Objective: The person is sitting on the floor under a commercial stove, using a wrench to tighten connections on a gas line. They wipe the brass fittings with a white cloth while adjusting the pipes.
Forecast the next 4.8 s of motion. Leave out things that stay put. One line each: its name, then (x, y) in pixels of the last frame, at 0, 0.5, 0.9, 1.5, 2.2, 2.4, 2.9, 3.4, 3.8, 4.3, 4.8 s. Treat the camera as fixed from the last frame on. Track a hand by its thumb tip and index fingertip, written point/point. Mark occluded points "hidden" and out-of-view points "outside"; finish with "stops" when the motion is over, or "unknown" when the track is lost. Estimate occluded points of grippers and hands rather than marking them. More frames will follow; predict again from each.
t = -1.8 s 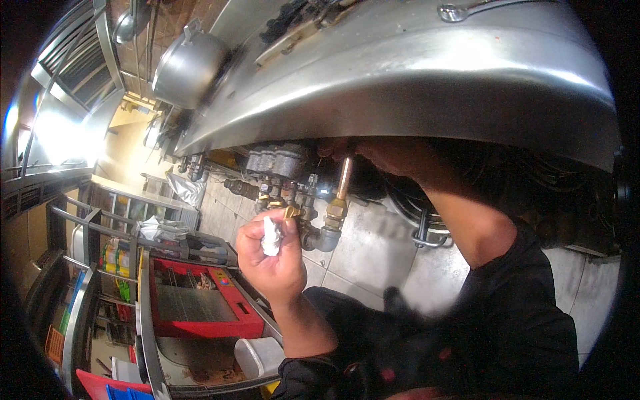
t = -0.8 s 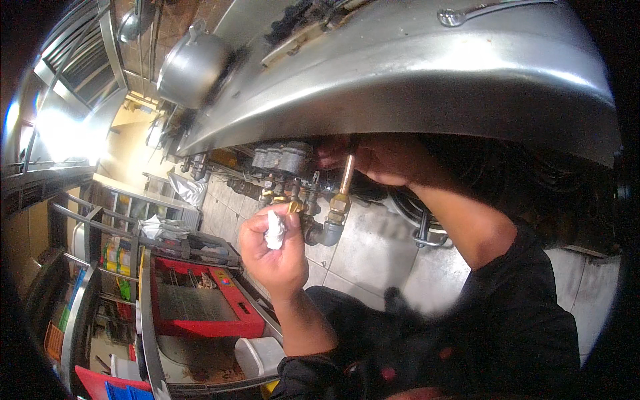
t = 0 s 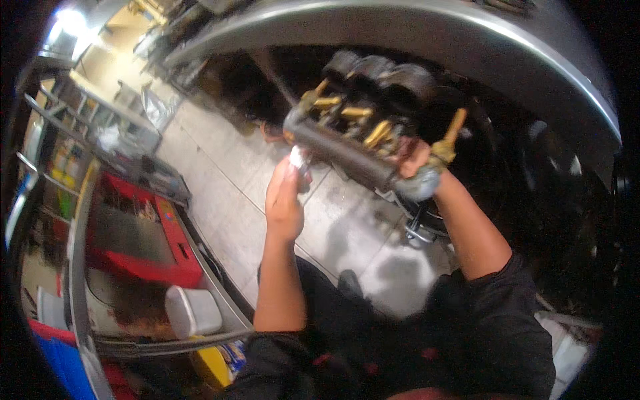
crumpled white cloth: (297, 158) (332, 167) (318, 172) (346, 189) (347, 200) (330, 204) (336, 203) stops
thin copper wire: hidden hidden (340, 167) hidden hidden hidden hidden hidden hidden hidden (392, 122)
left hand: (287, 167)/(302, 155) (335, 184)/(328, 167) (318, 186)/(314, 174) (338, 198)/(337, 188) (380, 207)/(357, 177) (359, 212)/(341, 180) (363, 206)/(344, 183) stops
right hand: (375, 166)/(369, 155) (347, 172)/(347, 165) (374, 149)/(362, 154) (373, 198)/(373, 188) (437, 101)/(430, 102) (458, 84)/(428, 80) (446, 84)/(416, 77) (432, 93)/(420, 92) (440, 88)/(412, 85) (438, 89)/(408, 87) (399, 119)/(386, 103)

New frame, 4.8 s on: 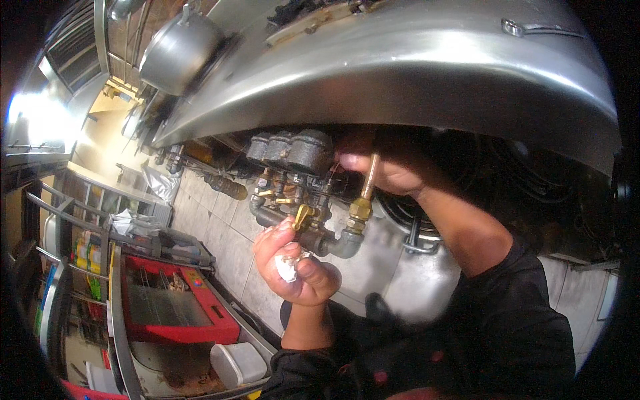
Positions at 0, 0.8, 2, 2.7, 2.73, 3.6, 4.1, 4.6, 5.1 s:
crumpled white cloth: (287, 268) (287, 267) (286, 267) (286, 266) (286, 266) (286, 267) (212, 255) (280, 215) hidden
thin copper wire: (333, 170) hidden (335, 168) (357, 164) (358, 166) (356, 171) (346, 163) (348, 163) hidden
left hand: (307, 264)/(291, 246) (307, 262)/(292, 247) (306, 259)/(292, 246) (307, 259)/(292, 245) (307, 259)/(292, 245) (305, 260)/(292, 245) (237, 253)/(206, 217) (274, 234)/(290, 190) (295, 244)/(292, 242)
right hand: (337, 166)/(324, 153) (335, 167)/(319, 164) (345, 163)/(334, 136) (396, 105)/(353, 103) (397, 107)/(352, 106) (391, 124)/(349, 121) (389, 107)/(343, 107) (388, 109)/(349, 107) (340, 195)/(337, 198)

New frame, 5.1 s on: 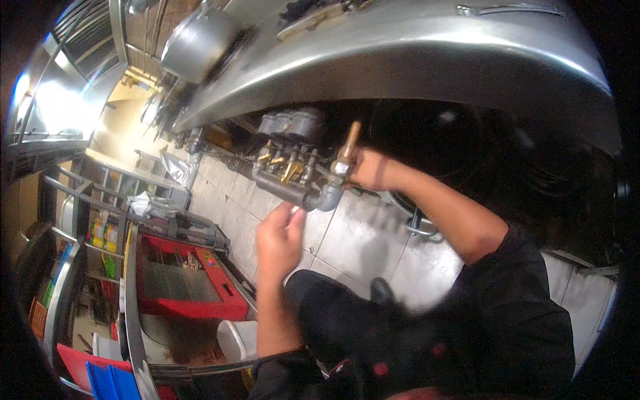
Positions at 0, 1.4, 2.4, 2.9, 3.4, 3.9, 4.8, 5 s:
left hand: (299, 215)/(296, 214) (323, 191)/(320, 179) (294, 224)/(281, 197) stops
right hand: (342, 172)/(339, 175) (322, 173)/(332, 173) (369, 110)/(339, 106) (352, 115)/(337, 108) (348, 118)/(337, 112) (339, 133)/(330, 122) (331, 139)/(315, 141) (328, 140)/(312, 141)

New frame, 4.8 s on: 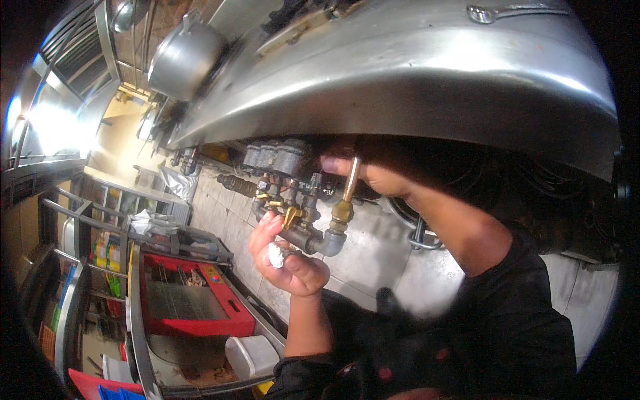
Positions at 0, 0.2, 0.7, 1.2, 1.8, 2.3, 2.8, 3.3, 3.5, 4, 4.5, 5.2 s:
crumpled white cloth: (276, 255) (276, 255) (276, 255) (274, 259) (275, 254) (274, 254) (240, 260) (316, 207) (318, 208) (312, 220) (286, 255) (292, 262)
left hand: (292, 264)/(276, 228) (292, 264)/(273, 229) (292, 262)/(274, 229) (291, 266)/(275, 231) (290, 261)/(274, 229) (290, 260)/(276, 234) (249, 262)/(238, 234) (320, 223)/(312, 216) (326, 222)/(313, 217) (314, 225)/(307, 221) (304, 255)/(285, 230) (312, 263)/(291, 241)
right hand: (327, 164)/(310, 165) (323, 166)/(307, 165) (326, 169)/(314, 171) (327, 164)/(320, 156) (358, 122)/(341, 130) (369, 122)/(331, 134) (347, 152)/(339, 149) (352, 203)/(345, 188) (338, 200)/(333, 196) (380, 141)/(372, 137) (382, 98)/(344, 106) (359, 123)/(339, 131)

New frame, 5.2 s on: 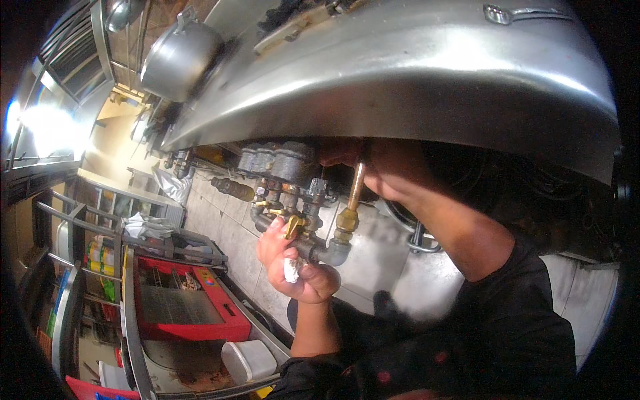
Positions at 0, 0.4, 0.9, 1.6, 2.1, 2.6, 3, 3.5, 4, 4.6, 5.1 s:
right hand: (359, 124)/(339, 132) (359, 127)/(341, 132) (354, 126)/(337, 134) (362, 116)/(340, 127) (359, 120)/(338, 130) (359, 124)/(340, 130) (360, 124)/(341, 129) (362, 124)/(344, 129) (349, 142)/(329, 140) (322, 173)/(312, 164) (323, 176)/(310, 171)

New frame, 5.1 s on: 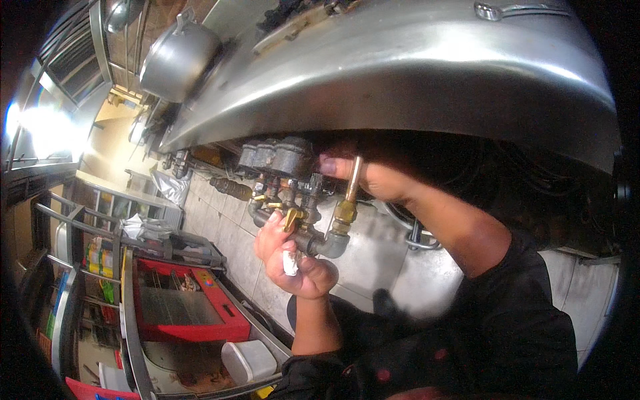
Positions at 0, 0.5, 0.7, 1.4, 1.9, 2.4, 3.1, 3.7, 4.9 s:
crumpled white cloth: (290, 263) (293, 261) (290, 262) (291, 262) (291, 262) (290, 263) (286, 260) (270, 217) hidden
thin copper wire: hidden hidden hidden (324, 169) (336, 169) (347, 169) (344, 168) hidden hidden
left hand: (308, 261)/(289, 245) (311, 262)/(290, 242) (310, 263)/(288, 244) (310, 260)/(290, 242) (310, 260)/(290, 242) (310, 260)/(289, 242) (304, 257)/(284, 237) (279, 238)/(285, 194) (330, 209)/(333, 206)
right hand: (322, 172)/(309, 168) (329, 168)/(315, 164) (322, 171)/(308, 165) (343, 143)/(326, 135) (369, 110)/(342, 113) (370, 116)/(328, 124) (348, 128)/(325, 123) (418, 101)/(394, 107) (359, 199)/(363, 196)

